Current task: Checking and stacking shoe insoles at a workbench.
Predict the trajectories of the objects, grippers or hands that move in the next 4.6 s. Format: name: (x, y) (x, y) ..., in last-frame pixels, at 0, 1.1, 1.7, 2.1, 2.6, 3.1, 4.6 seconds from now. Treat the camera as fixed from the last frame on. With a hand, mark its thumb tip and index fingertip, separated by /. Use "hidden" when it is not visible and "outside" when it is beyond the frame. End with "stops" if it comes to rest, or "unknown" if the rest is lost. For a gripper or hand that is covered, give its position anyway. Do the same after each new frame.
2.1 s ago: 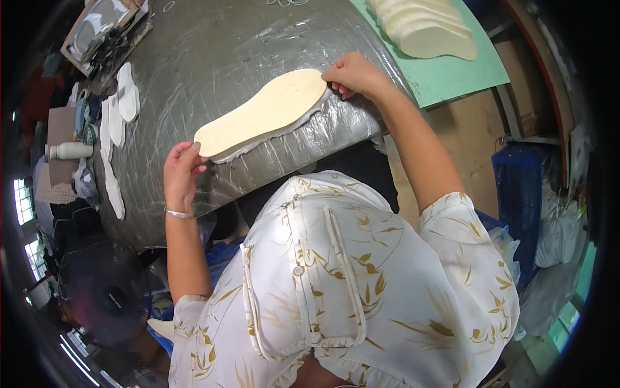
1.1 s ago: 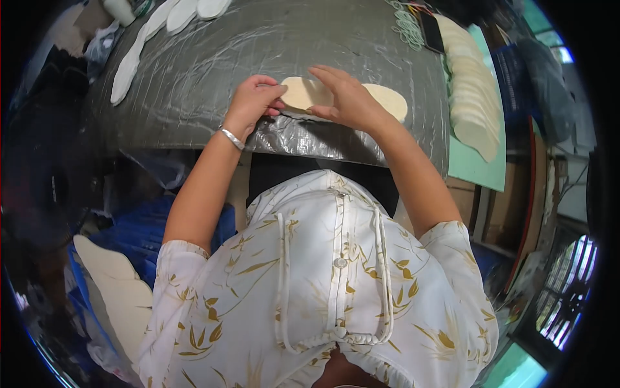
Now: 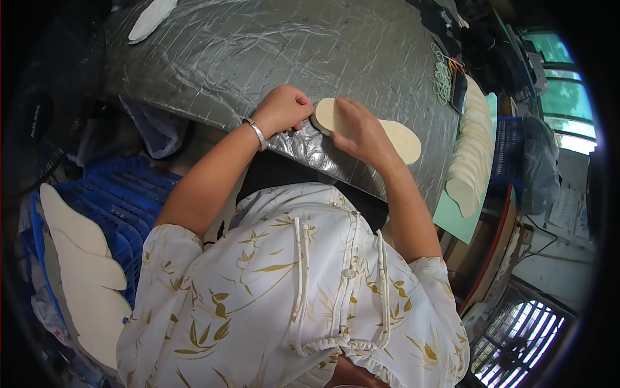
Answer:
cream insole with white fleece backing: (373, 133) (367, 131) (370, 132) (372, 134) (414, 80) (374, 77) (388, 126)
left hand: (312, 110)/(308, 114) (310, 107)/(301, 95) (337, 178)/(361, 130) (356, 162)/(377, 130) (386, 92)/(397, 76) (353, 35)/(366, 37) (384, 136)/(393, 131)
right hand: (337, 137)/(341, 101) (417, 148)/(424, 137) (359, 172)/(386, 141) (412, 150)/(421, 141) (451, 118)/(447, 102) (391, 146)/(389, 126) (404, 156)/(409, 151)

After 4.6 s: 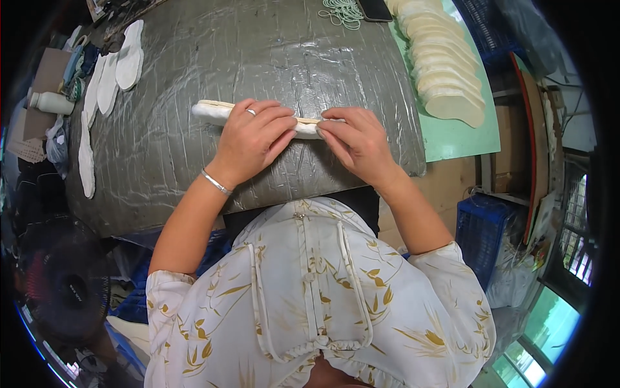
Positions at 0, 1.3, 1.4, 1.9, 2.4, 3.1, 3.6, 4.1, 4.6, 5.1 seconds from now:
cream insole with white fleece backing: (283, 123) (269, 122) (271, 119) (266, 122) (266, 136) (276, 134) (280, 135) (272, 135) (279, 133) (281, 132)
left hand: (289, 133)/(291, 123) (294, 136)/(298, 118) (304, 134)/(305, 123) (299, 130)/(297, 122) (290, 140)/(293, 125) (299, 136)/(302, 128) (297, 139)/(300, 132) (296, 143)/(301, 133) (295, 141)/(303, 131) (295, 136)/(301, 129)
right hand: (325, 136)/(326, 128) (321, 135)/(321, 129) (330, 133)/(323, 116) (321, 124)/(316, 117) (312, 142)/(305, 132) (321, 140)/(317, 126) (330, 143)/(327, 134) (328, 137)/(329, 131) (329, 131)/(336, 126) (335, 138)/(333, 129)

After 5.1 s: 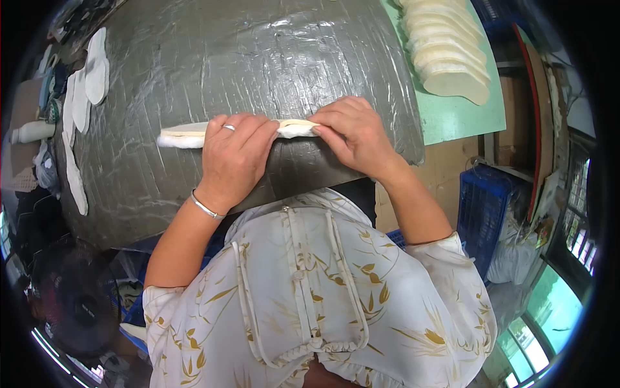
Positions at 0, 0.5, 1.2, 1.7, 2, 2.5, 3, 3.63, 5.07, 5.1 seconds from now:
cream insole with white fleece backing: (254, 132) (238, 136) (228, 138) (229, 133) (232, 134) (221, 140) (205, 147) (202, 141) (293, 109) (296, 107)
left hand: (270, 135)/(275, 127) (271, 139)/(275, 128) (231, 142)/(228, 116) (228, 138)/(227, 128) (229, 135)/(228, 129) (227, 143)/(217, 123) (202, 149)/(185, 114) (192, 139)/(193, 130) (250, 115)/(253, 108) (249, 113)/(251, 106)
right hand: (317, 132)/(314, 121) (294, 136)/(292, 126) (279, 137)/(275, 123) (272, 134)/(269, 127) (272, 132)/(271, 127) (251, 133)/(249, 124) (259, 133)/(252, 127) (215, 135)/(214, 124) (349, 111)/(339, 84) (353, 112)/(344, 85)

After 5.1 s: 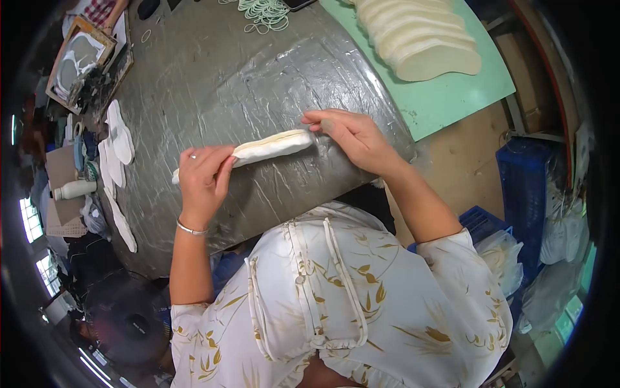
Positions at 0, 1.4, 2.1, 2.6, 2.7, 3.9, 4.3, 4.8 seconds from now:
cream insole with white fleece backing: (246, 152) (287, 117) (382, 110) (444, 71) (434, 65) (436, 74) stops
white fleece insole: (121, 223) (121, 223) (121, 223) (121, 223) (121, 223) (126, 215) (152, 231) (181, 224)
left hand: (234, 158)/(234, 152) (284, 89)/(296, 85) (341, 128)/(341, 111) (318, 155)/(314, 132) (290, 159)/(285, 139) (140, 242)/(142, 241) (179, 216)/(179, 212) (181, 261)/(178, 260)
right hand: (318, 133)/(304, 111) (326, 108)/(296, 74) (412, 111)/(410, 93) (446, 67)/(443, 58) (437, 65)/(434, 49) (301, 131)/(297, 126) (286, 142)/(283, 138) (207, 172)/(209, 167)

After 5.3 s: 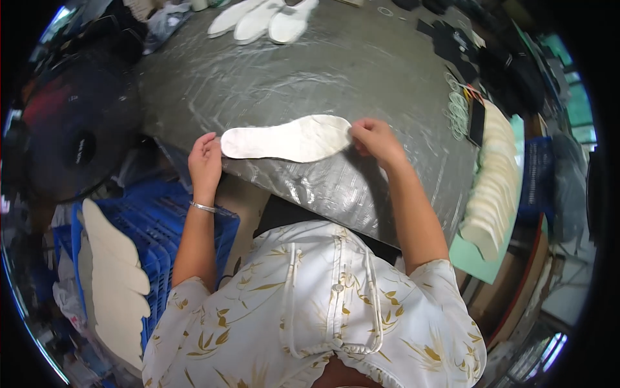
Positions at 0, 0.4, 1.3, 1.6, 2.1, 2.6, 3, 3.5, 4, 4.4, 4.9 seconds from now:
white fleece insole: (287, 140) (387, 180) (377, 180) stops
cream foam insole: hidden hidden (110, 273) (109, 281) (62, 278) (60, 149) (407, 158) (452, 198) (454, 203) (446, 204) (452, 213)
left hand: (216, 142)/(215, 135) (322, 149)/(324, 136) (173, 249)/(137, 242) (145, 279)/(133, 278) (44, 302)/(44, 306) (25, 210)/(22, 192) (375, 107)/(376, 95) (443, 170)/(449, 159) (442, 179)/(445, 164) (444, 169)/(439, 155) (447, 184)/(441, 167)
right hand: (350, 132)/(351, 135) (431, 199)/(429, 198) (397, 176)/(392, 177) (359, 180)/(357, 179) (329, 182)/(344, 189) (455, 228)/(449, 232) (461, 287)/(458, 277) (467, 281)/(457, 285) (457, 275)/(454, 268) (462, 277)/(456, 278) (472, 282)/(460, 275)

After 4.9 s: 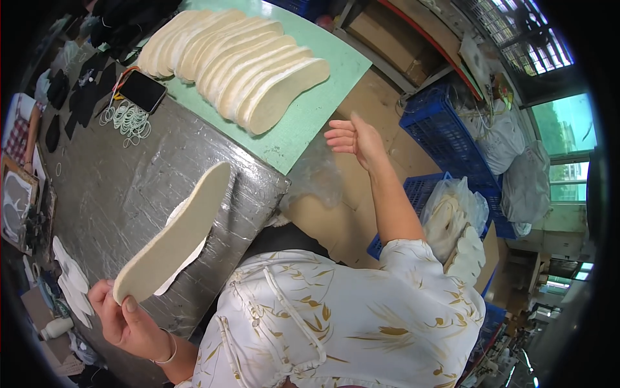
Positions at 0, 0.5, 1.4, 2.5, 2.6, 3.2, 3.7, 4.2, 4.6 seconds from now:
cream foam insole: (177, 236) (174, 241) (178, 237) (150, 253) (155, 256) (173, 248) stops
left hand: (127, 297)/(120, 284) (144, 293)/(131, 287) (147, 284)/(133, 278) (126, 295)/(128, 294) (131, 297)/(134, 297) (136, 294)/(142, 299) (137, 292)/(143, 299) unknown
right hand: (350, 113)/(333, 128) (341, 129)/(341, 138) (322, 147)/(323, 120) (188, 186)/(198, 186) (192, 190)/(204, 191) (204, 194)/(214, 196) stops

